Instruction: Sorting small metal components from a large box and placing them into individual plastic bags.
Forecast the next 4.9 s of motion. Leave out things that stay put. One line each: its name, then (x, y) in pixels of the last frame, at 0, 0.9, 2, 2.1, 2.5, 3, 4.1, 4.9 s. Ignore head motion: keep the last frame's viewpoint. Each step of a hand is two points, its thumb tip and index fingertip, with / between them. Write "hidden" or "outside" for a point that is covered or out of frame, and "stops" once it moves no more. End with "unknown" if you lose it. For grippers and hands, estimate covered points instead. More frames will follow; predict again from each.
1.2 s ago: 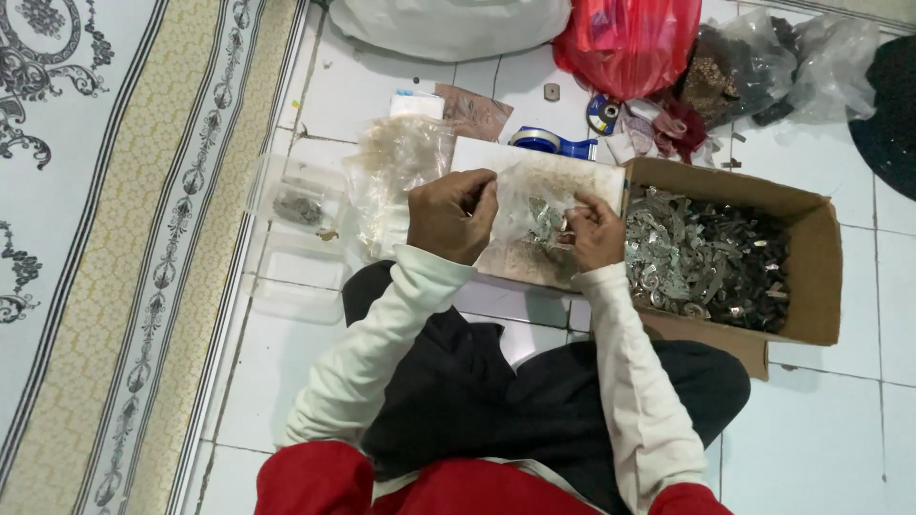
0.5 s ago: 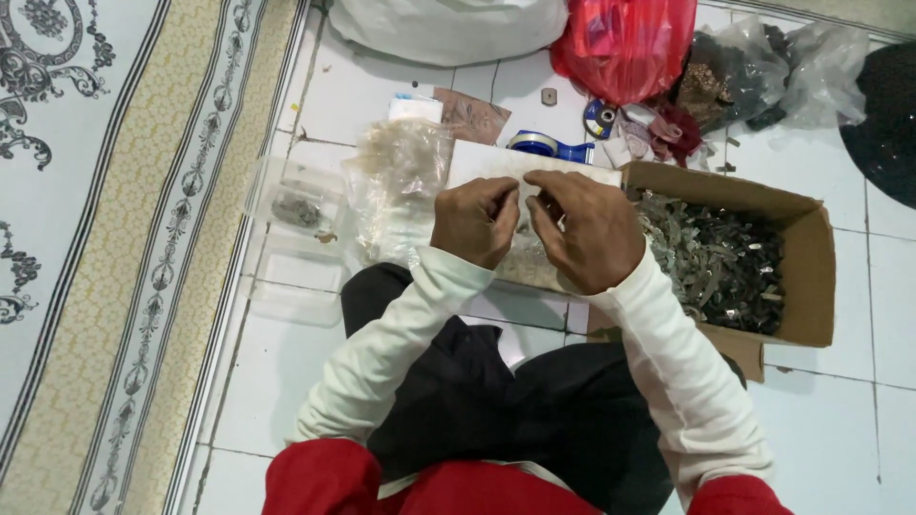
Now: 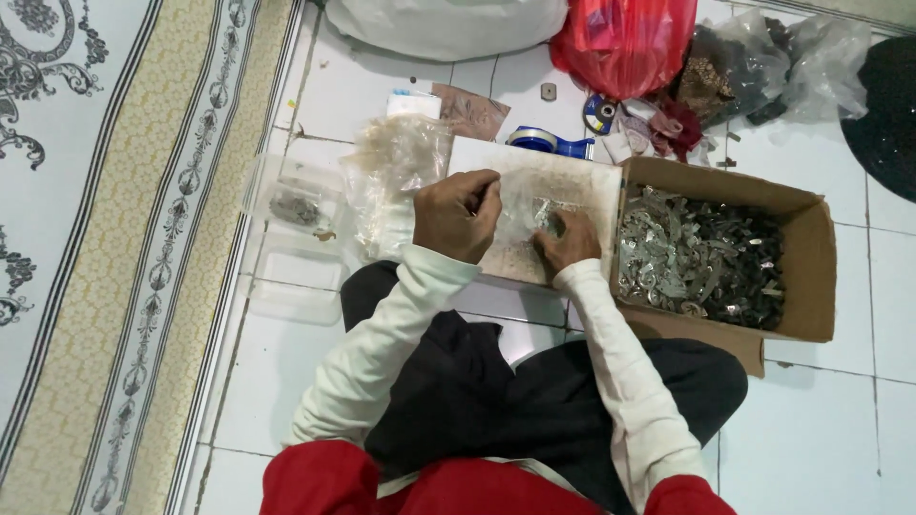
flat metal plate piece: hidden hidden hidden hidden hidden (545, 217) (580, 194) hidden
right hand: (537, 233)/(554, 216) (568, 220)/(569, 222) (549, 180)/(544, 177) (584, 174)/(581, 172) (544, 230)/(565, 215) (549, 229)/(556, 220) (587, 202)/(591, 190) (583, 184)/(580, 173)

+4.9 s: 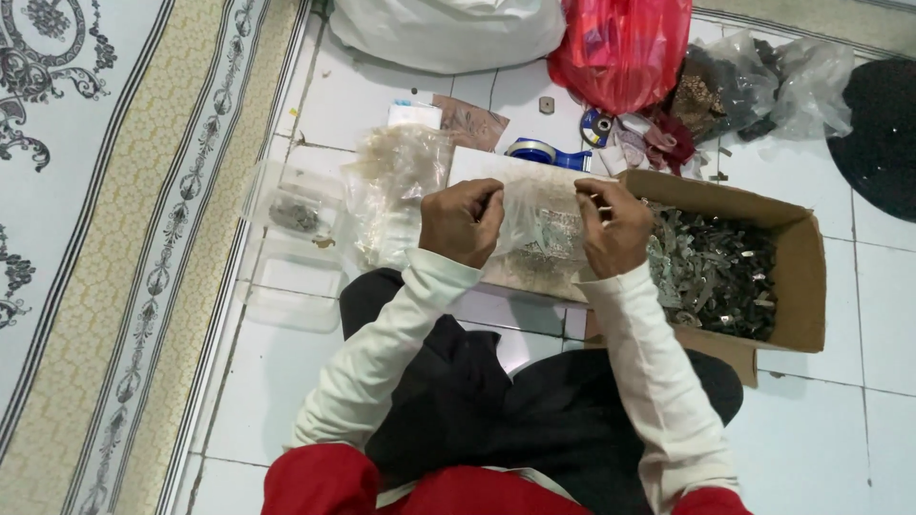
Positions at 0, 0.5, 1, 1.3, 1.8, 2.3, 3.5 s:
flat metal plate piece: hidden hidden hidden hidden (551, 222) (548, 222) (555, 197)
right hand: (580, 195)/(577, 184) (546, 238)/(553, 228) (546, 239)/(552, 229) (543, 237)/(545, 241) (553, 225)/(560, 224) (556, 217)/(563, 223) (538, 195)/(556, 201)

